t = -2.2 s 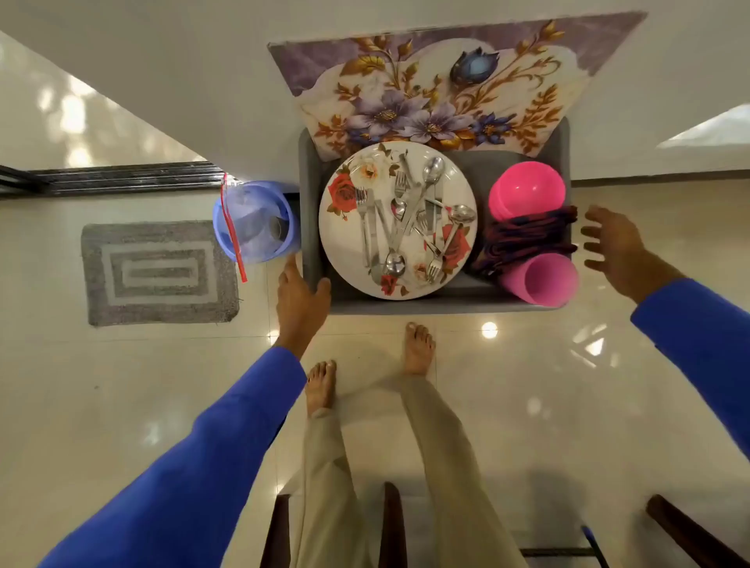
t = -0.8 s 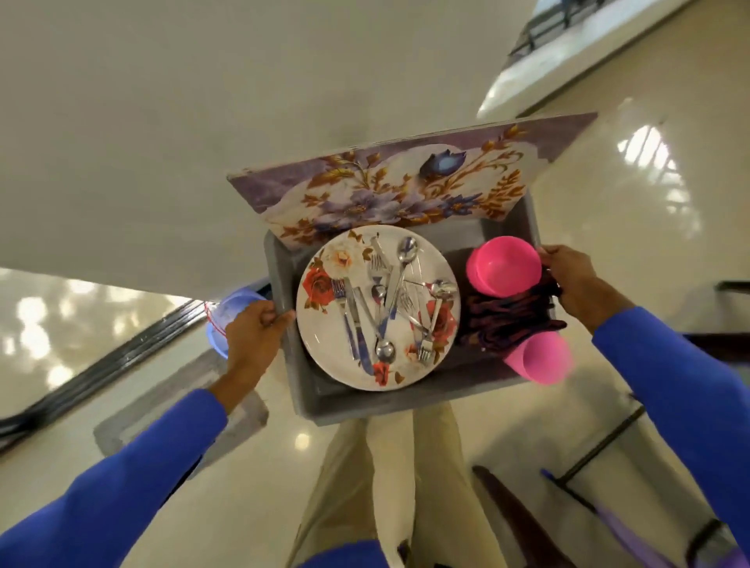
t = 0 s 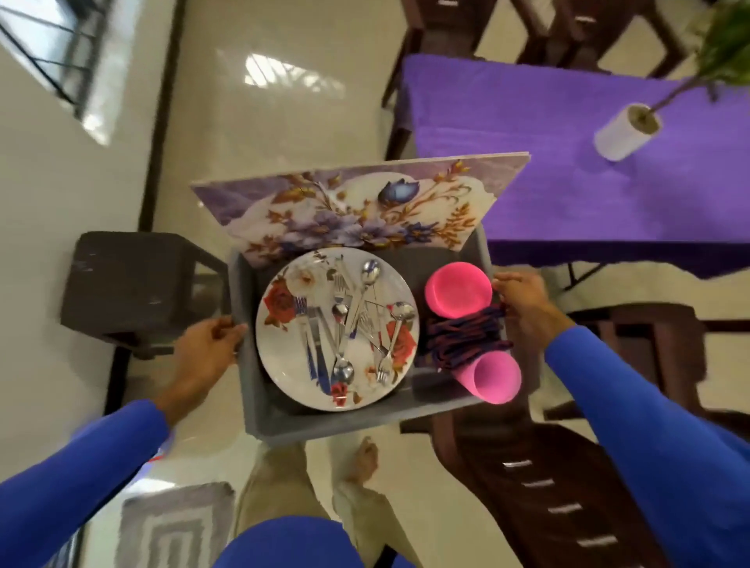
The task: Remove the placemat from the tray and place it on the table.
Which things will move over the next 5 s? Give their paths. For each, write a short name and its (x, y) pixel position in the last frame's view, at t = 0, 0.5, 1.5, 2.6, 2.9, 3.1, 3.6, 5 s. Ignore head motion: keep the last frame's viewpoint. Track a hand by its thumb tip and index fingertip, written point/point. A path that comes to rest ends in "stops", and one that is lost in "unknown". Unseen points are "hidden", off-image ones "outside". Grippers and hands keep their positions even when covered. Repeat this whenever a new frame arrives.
gray tray with dishes: (369, 334) (503, 367) (525, 368) (521, 378) stops
floral placemat: (366, 208) (538, 257) (548, 289) (544, 295) (548, 295) (565, 297) (584, 284) (405, 148)
left hand: (245, 328)/(244, 326) (398, 342)/(402, 340) (459, 361)/(452, 360) (452, 320)/(442, 314) (449, 320)/(440, 317) (460, 323)/(449, 317) (486, 337)/(473, 331) (343, 88)/(353, 116)
right hand: (494, 288)/(491, 280) (627, 346)/(628, 342) (610, 351)/(610, 347) (614, 301)/(609, 294) (638, 300)/(631, 291) (663, 285)/(655, 277) (684, 265)/(685, 266) (493, 156)/(496, 149)

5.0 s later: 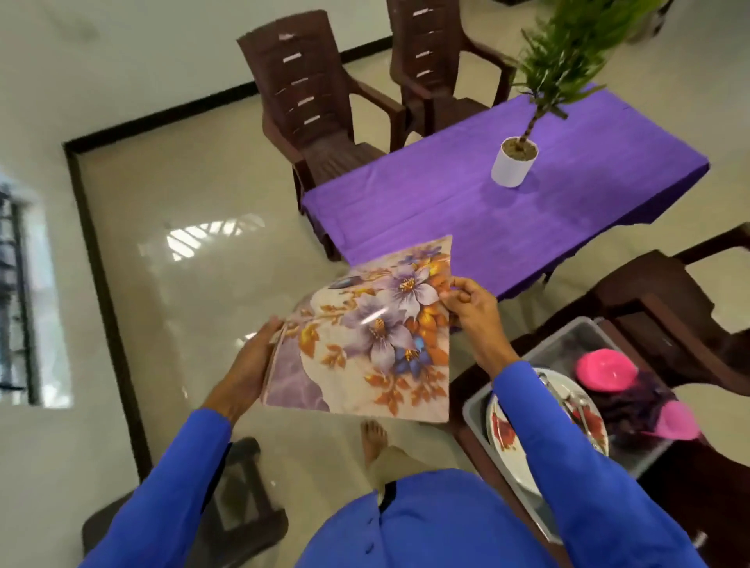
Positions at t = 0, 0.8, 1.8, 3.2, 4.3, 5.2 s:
floral placemat: (366, 340) (444, 261) (447, 277) (459, 262) (457, 254) (457, 254)
floral placemat: hidden (386, 181) (428, 172) (428, 165) (428, 165) (425, 151)
left hand: (284, 317)/(304, 329) (344, 134)/(346, 129) (408, 190)/(415, 189) (399, 249)/(434, 232) (407, 186)/(412, 171) (379, 119)/(387, 122)
right hand: (443, 298)/(442, 291) (472, 263)/(475, 260) (472, 286)/(478, 282) (441, 325)/(477, 304) (467, 279)/(478, 273) (422, 166)/(425, 173)

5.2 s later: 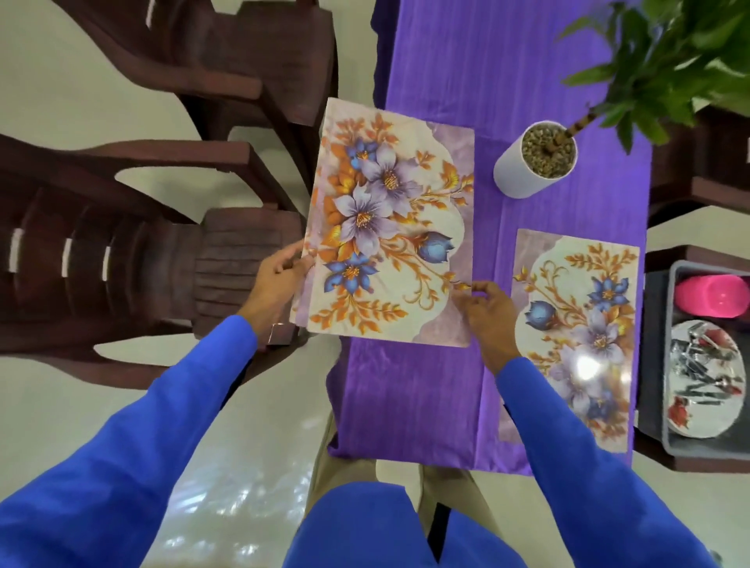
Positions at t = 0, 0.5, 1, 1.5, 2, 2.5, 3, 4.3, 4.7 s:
floral placemat: (389, 225) (412, 275) (395, 298) (416, 300) (427, 322) stops
floral placemat: hidden (379, 58) (445, 53) (453, 65) stops
floral placemat: hidden (324, 87) (409, 80) (426, 108) stops
left hand: (310, 258)/(316, 244) (316, 30)/(331, 28) (420, 110)/(420, 118) (352, 283)/(344, 261) (374, 408)/(376, 348) (376, 411)/(376, 351) (372, 410)/(373, 350) (358, 427)/(342, 414) (356, 429)/(337, 415)
right hand: (458, 290)/(465, 290) (469, 328)/(474, 331) (468, 343)/(466, 340) (480, 360)/(479, 358) (484, 422)/(491, 397) (468, 480)/(486, 447) (464, 471)/(487, 443) (469, 476)/(486, 445) (468, 476)/(484, 445)

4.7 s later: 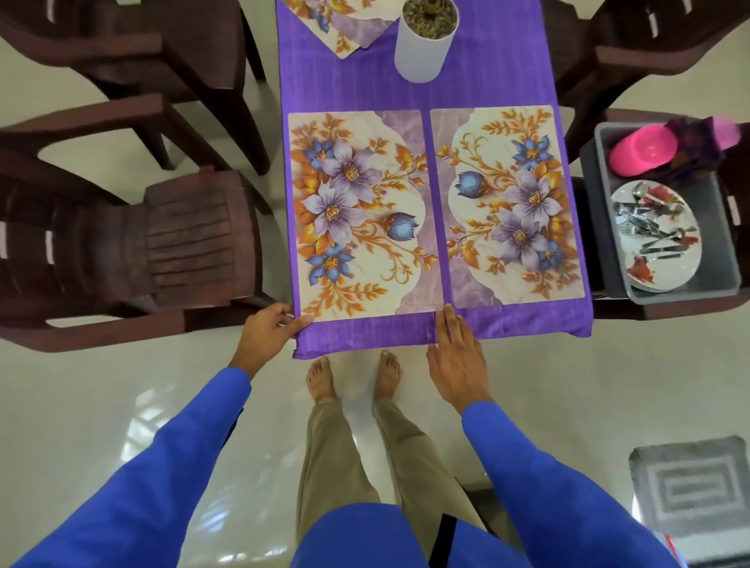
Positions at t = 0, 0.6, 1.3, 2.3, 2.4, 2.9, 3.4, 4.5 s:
floral placemat: (364, 213) (353, 188) stops
left hand: (310, 318)/(294, 317) (295, 311)/(285, 316) (17, 389)/(17, 394) outside outside outside outside outside
right hand: (434, 347)/(445, 315) (440, 346)/(450, 314) (232, 378)/(233, 381) outside outside outside outside outside

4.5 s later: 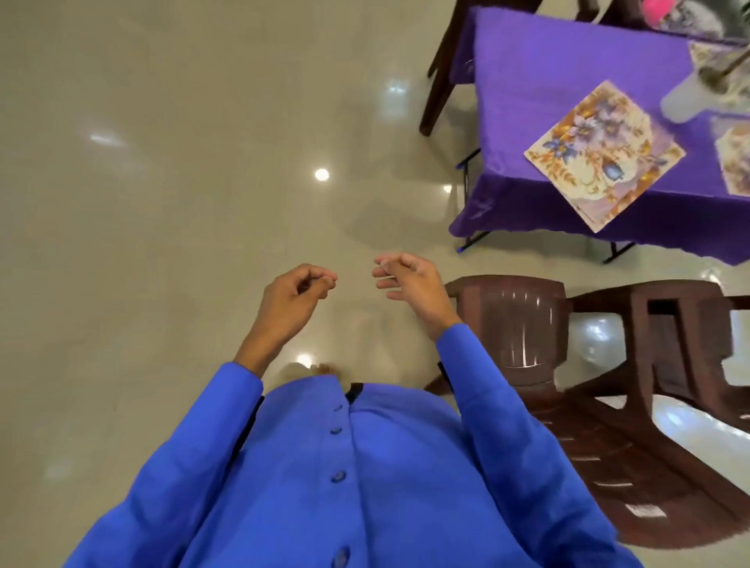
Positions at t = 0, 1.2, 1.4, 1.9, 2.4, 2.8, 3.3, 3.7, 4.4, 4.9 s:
floral placemat: (602, 152) (602, 152) (602, 152) (575, 128) (562, 98) (549, 69) (565, 39) (559, 36) (580, 15) (580, 15)
floral placemat: (651, 168) (651, 168) (645, 169) (617, 158) (599, 115) (578, 111) (563, 148) (550, 161) (560, 146) (563, 147)
left hand: (326, 280)/(335, 280) (526, 62)/(528, 67) (555, 45)/(555, 52) (555, 81)/(545, 83) (527, 56)/(532, 38) (523, 26)/(507, 28) (520, 8)/(511, 13) (520, 9)/outside (524, 99)/(565, 102) (527, 100)/(570, 103)
right hand: (387, 265)/(376, 265) (574, 144)/(579, 152) (633, 172)/(629, 199) (582, 149)/(588, 145) (568, 86)/(568, 94) (581, 100)/(583, 105) (562, 149)/(570, 156) (548, 168)/(550, 178) (513, 167)/(548, 174) (513, 170)/(554, 178)

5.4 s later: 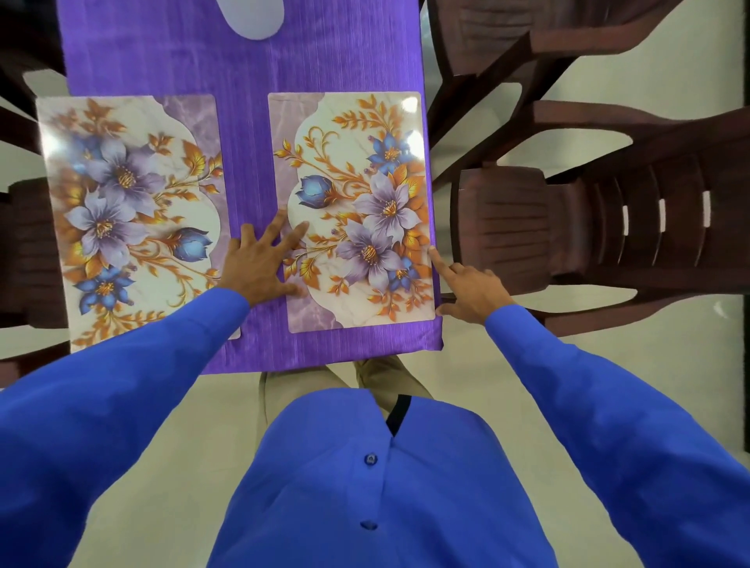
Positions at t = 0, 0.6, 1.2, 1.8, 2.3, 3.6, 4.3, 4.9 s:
floral placemat: (136, 218) (136, 218) (106, 223) (119, 229) (133, 224) (136, 222) (146, 223) (144, 226)
left hand: (311, 290)/(305, 218) (308, 291)/(301, 220) (175, 246)/(138, 206) (87, 266)/(86, 266) (97, 261)/(72, 273) (94, 298)/(95, 301) (111, 341)/(108, 336) (116, 354)/(106, 340)
right hand: (434, 312)/(433, 250) (432, 312)/(430, 250) (377, 270)/(380, 251) (229, 284)/(245, 280) (256, 279)/(266, 258) (257, 296)/(273, 283) (262, 339)/(275, 325) (266, 346)/(280, 335)

